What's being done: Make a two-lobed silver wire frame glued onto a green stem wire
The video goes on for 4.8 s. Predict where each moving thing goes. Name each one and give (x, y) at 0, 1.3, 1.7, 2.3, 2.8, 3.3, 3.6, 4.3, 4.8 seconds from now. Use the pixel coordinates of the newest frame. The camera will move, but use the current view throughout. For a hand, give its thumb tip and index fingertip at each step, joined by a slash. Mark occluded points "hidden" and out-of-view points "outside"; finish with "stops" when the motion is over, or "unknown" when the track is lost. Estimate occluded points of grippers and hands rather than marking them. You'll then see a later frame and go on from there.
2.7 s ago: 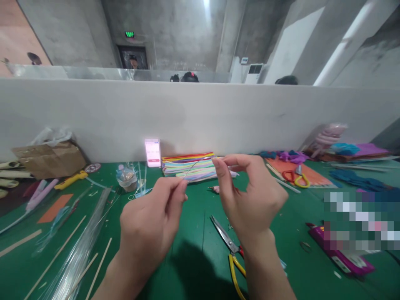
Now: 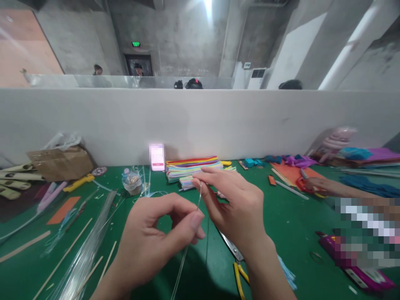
thin curved silver wire: (199, 204) (202, 187) (211, 171) (229, 162) (224, 163) (218, 163) (227, 165) (210, 159) (206, 156)
left hand: (198, 210)/(206, 225) (191, 202)/(200, 194) (186, 200)/(196, 189) (186, 202)/(192, 194) (178, 198)/(183, 195) (162, 185)/(160, 188) (165, 189)/(164, 195) (165, 181)/(166, 182) (173, 176)/(174, 179)
right hand: (197, 182)/(194, 176) (214, 175)/(227, 138) (209, 181)/(206, 169) (228, 173)/(224, 180) (224, 173)/(214, 187) (217, 173)/(207, 185) (222, 177)/(205, 195) (204, 171)/(188, 180) (200, 164)/(188, 168)

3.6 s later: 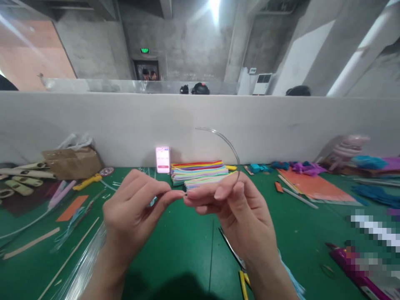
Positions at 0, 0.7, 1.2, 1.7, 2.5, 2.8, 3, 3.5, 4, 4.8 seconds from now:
thin curved silver wire: (238, 171) (219, 164) (214, 160) (216, 162) (228, 160) (214, 221) (211, 221) (186, 185) (179, 193) (182, 179)
thin curved silver wire: hidden (215, 163) hidden hidden hidden (219, 237) hidden hidden hidden hidden
left hand: (176, 192)/(175, 197) (174, 184)/(175, 185) (181, 179)/(182, 182) (183, 176)/(179, 178) (194, 178)/(194, 174) (168, 168)/(167, 152) (189, 184)/(191, 181) (187, 174)/(180, 194) (181, 175)/(178, 180) (185, 176)/(187, 176)
right hand: (234, 183)/(216, 199) (213, 175)/(199, 184) (209, 168)/(196, 172) (212, 167)/(201, 173) (223, 165)/(211, 168) (209, 184)/(204, 199) (195, 196)/(192, 212) (188, 191)/(178, 200) (177, 189)/(175, 200) (190, 182)/(181, 181)

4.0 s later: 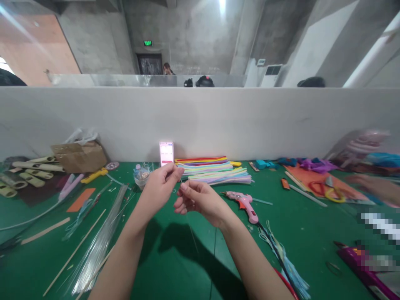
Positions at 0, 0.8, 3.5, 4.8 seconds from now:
thin curved silver wire: (183, 187) (187, 174) (195, 187) (205, 187)
left hand: (185, 169)/(183, 175) (189, 171)/(191, 171) (194, 181)/(197, 180) (206, 189)/(212, 190)
right hand: (181, 184)/(180, 194) (195, 177)/(185, 176) (208, 188)/(201, 188) (211, 185)/(201, 182)

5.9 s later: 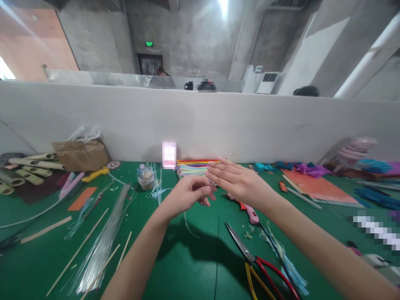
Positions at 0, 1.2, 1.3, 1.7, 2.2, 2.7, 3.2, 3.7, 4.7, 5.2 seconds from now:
thin curved silver wire: (189, 227) (211, 186) (210, 186) (211, 176) (208, 169) (206, 167) (204, 169) (221, 185) (204, 228) (203, 160)
left hand: (215, 190)/(217, 186) (208, 187)/(207, 182) (208, 187)/(207, 182) (204, 188)/(206, 187) (203, 179)/(204, 177) (199, 176)/(199, 174) (198, 173)/(197, 170) (190, 184)/(194, 185) (183, 203)/(187, 201) (153, 149)/(161, 151)
right hand: (216, 180)/(206, 175) (219, 177)/(209, 173) (218, 177)/(209, 173) (218, 173)/(213, 168) (218, 166)/(216, 162) (220, 165)/(219, 166) (214, 168)/(209, 167) (230, 206)/(212, 204) (207, 198)/(196, 199) (205, 179)/(201, 178)

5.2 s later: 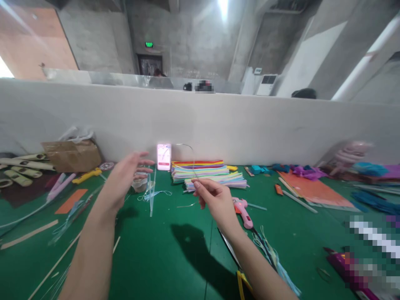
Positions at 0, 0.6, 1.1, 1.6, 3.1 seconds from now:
thin curved silver wire: (194, 163) (223, 161) (239, 166) (241, 172) (234, 177)
left hand: (140, 151)/(150, 152) (192, 176)/(198, 173) (184, 172)/(189, 169) (190, 173)/(195, 184) (202, 182)/(201, 175)
right hand: (195, 183)/(192, 181) (212, 172)/(207, 170) (222, 179)/(217, 166) (225, 181)/(225, 173) (216, 180)/(218, 182)

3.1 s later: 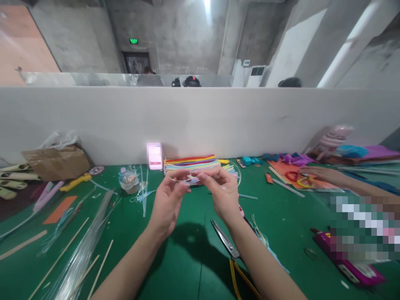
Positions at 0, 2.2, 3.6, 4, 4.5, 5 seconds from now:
thin curved silver wire: (216, 171) (175, 177) (152, 170) (151, 170) (142, 163) (140, 162)
right hand: (198, 175)/(201, 176) (183, 188)/(180, 180) (183, 190)/(179, 181) (187, 186)/(180, 180) (185, 188)/(179, 186) (205, 180)/(189, 185)

